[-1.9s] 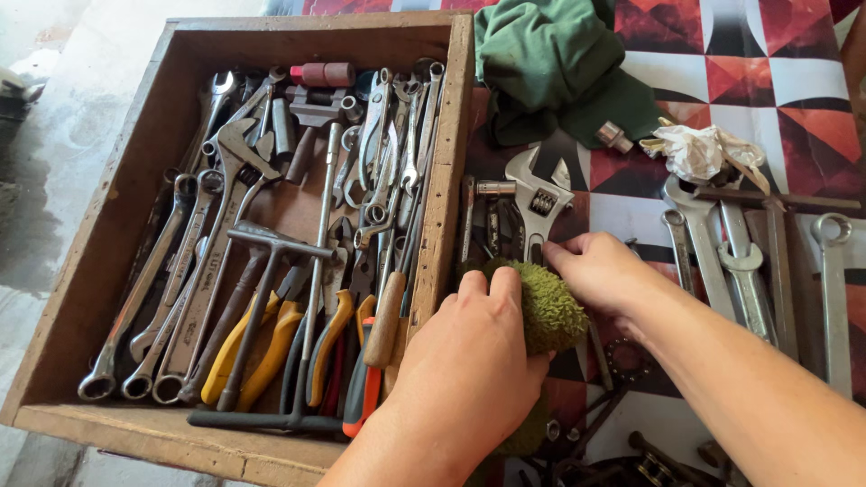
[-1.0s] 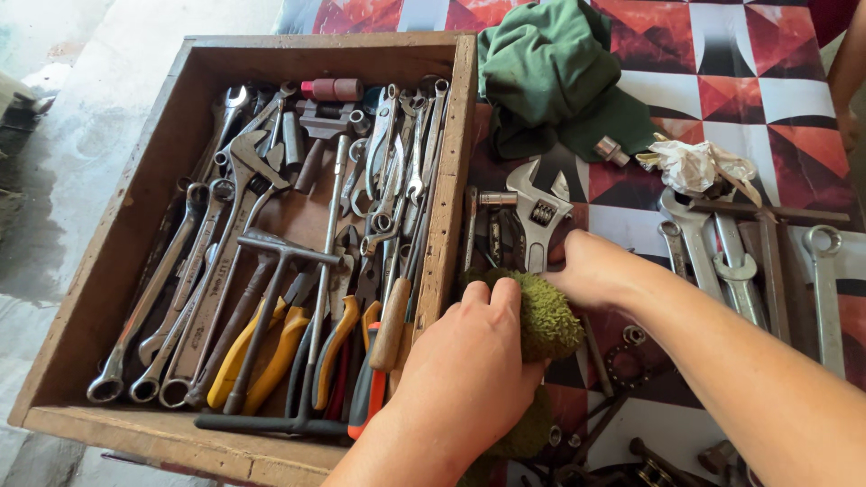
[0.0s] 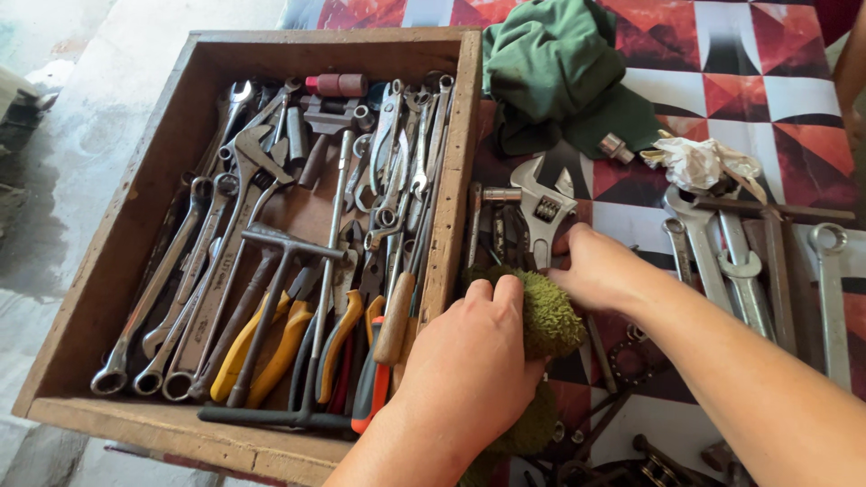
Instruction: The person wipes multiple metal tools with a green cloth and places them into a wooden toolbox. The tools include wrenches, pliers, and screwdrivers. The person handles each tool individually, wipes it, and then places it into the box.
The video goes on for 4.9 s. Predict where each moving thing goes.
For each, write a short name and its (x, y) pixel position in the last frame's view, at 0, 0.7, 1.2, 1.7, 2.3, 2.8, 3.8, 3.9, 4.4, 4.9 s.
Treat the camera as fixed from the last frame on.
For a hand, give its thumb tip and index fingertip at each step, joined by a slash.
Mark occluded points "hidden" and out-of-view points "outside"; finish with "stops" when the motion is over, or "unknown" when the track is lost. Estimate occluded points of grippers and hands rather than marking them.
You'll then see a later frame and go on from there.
fluffy olive-green cloth: (548, 325) (558, 344) (558, 345) (557, 349) (548, 293) (543, 255) (486, 292) (486, 293) (520, 274) (579, 237)
large silver adjustable wrench: (540, 250) (540, 250) (536, 259) (541, 263) (590, 301) (614, 276) (628, 311) (628, 312) (638, 340) (626, 306)
left hand: (538, 367)/(510, 310) (559, 387)/(526, 321) (527, 371)/(526, 321) (524, 377)/(528, 323) (543, 254)/(496, 225) (507, 151)/(508, 144) (551, 245)/(526, 193) (537, 253)/(517, 215) (541, 156)/(522, 172) (624, 254)/(575, 224)
right hand: (548, 273)/(558, 252) (532, 244)/(551, 251) (536, 244)/(536, 259) (537, 248)/(534, 253) (587, 262)/(565, 263) (601, 235)/(579, 236) (591, 279)/(588, 271) (593, 284)/(588, 273) (578, 278)/(567, 282) (580, 295)/(583, 285)

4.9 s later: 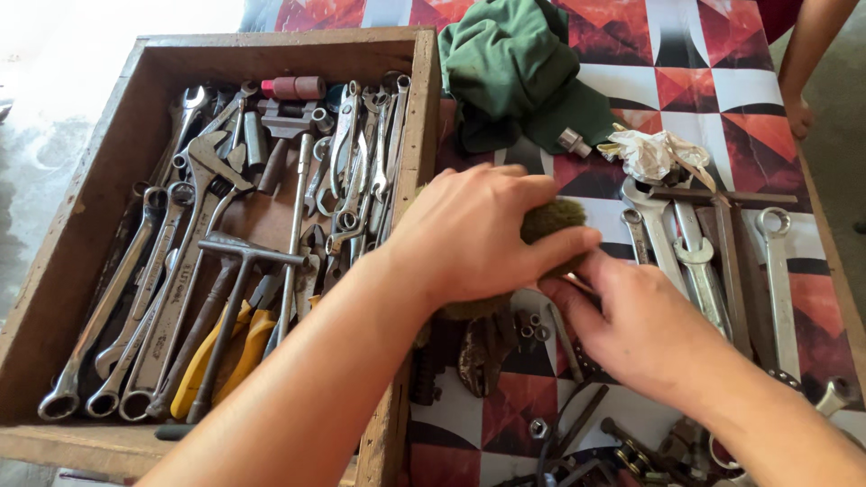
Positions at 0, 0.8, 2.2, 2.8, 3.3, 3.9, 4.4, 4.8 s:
fluffy olive-green cloth: (541, 227) (466, 227) (519, 251) (526, 282) (534, 294) (454, 306) (424, 309) (344, 318)
large silver adjustable wrench: (585, 291) (607, 328) (562, 308) (544, 309) (528, 321) (524, 255) (508, 257) (511, 251)
left hand: (583, 241)/(538, 214) (435, 85)/(437, 124) (493, 144)/(511, 164) (529, 202)/(537, 222) (574, 216)/(575, 242) (525, 290)/(515, 296) (491, 302)/(474, 305) (420, 320)/(425, 305)
right hand: (547, 284)/(551, 275) (549, 272)/(553, 288) (547, 253)/(524, 221) (587, 206)/(515, 274) (582, 199)/(549, 201) (609, 194)/(571, 197) (566, 212)/(542, 206) (581, 211)/(560, 204)

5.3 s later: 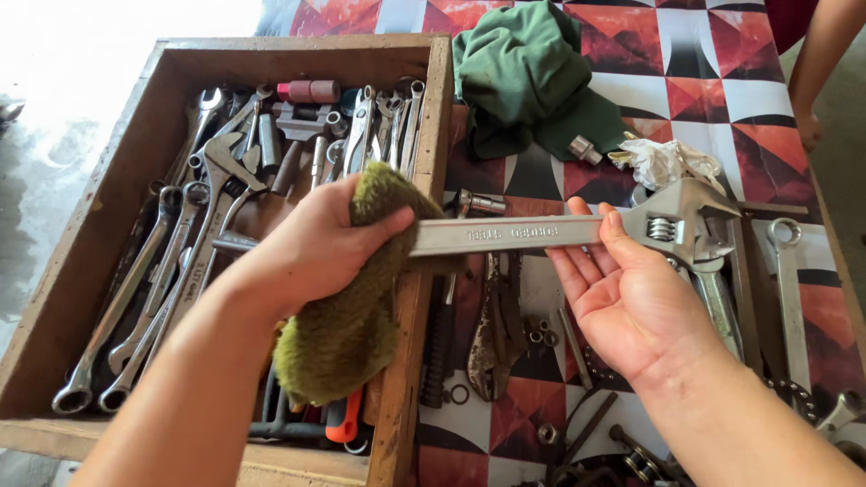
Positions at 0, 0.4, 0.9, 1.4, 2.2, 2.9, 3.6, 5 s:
fluffy olive-green cloth: (355, 298) (360, 297) (382, 309) (401, 310) (410, 291) (430, 306) (486, 326) (485, 315)
large silver adjustable wrench: (534, 233) (555, 221) (586, 235) (594, 244) (653, 235) (640, 247) (640, 245) (645, 258)
left hand: (409, 219)/(410, 216) (391, 217)/(393, 203) (434, 248)/(446, 212) (456, 265)/(448, 218) (465, 237)/(479, 201) (480, 173)/(424, 161) (524, 217)/(480, 232) (469, 223)/(502, 211)
right hand: (613, 215)/(601, 213) (631, 209)/(619, 205) (669, 219)/(653, 211) (676, 230)/(665, 224) (732, 226)/(719, 223) (723, 226)/(709, 220) (714, 220)/(702, 217) (711, 226)/(696, 222)

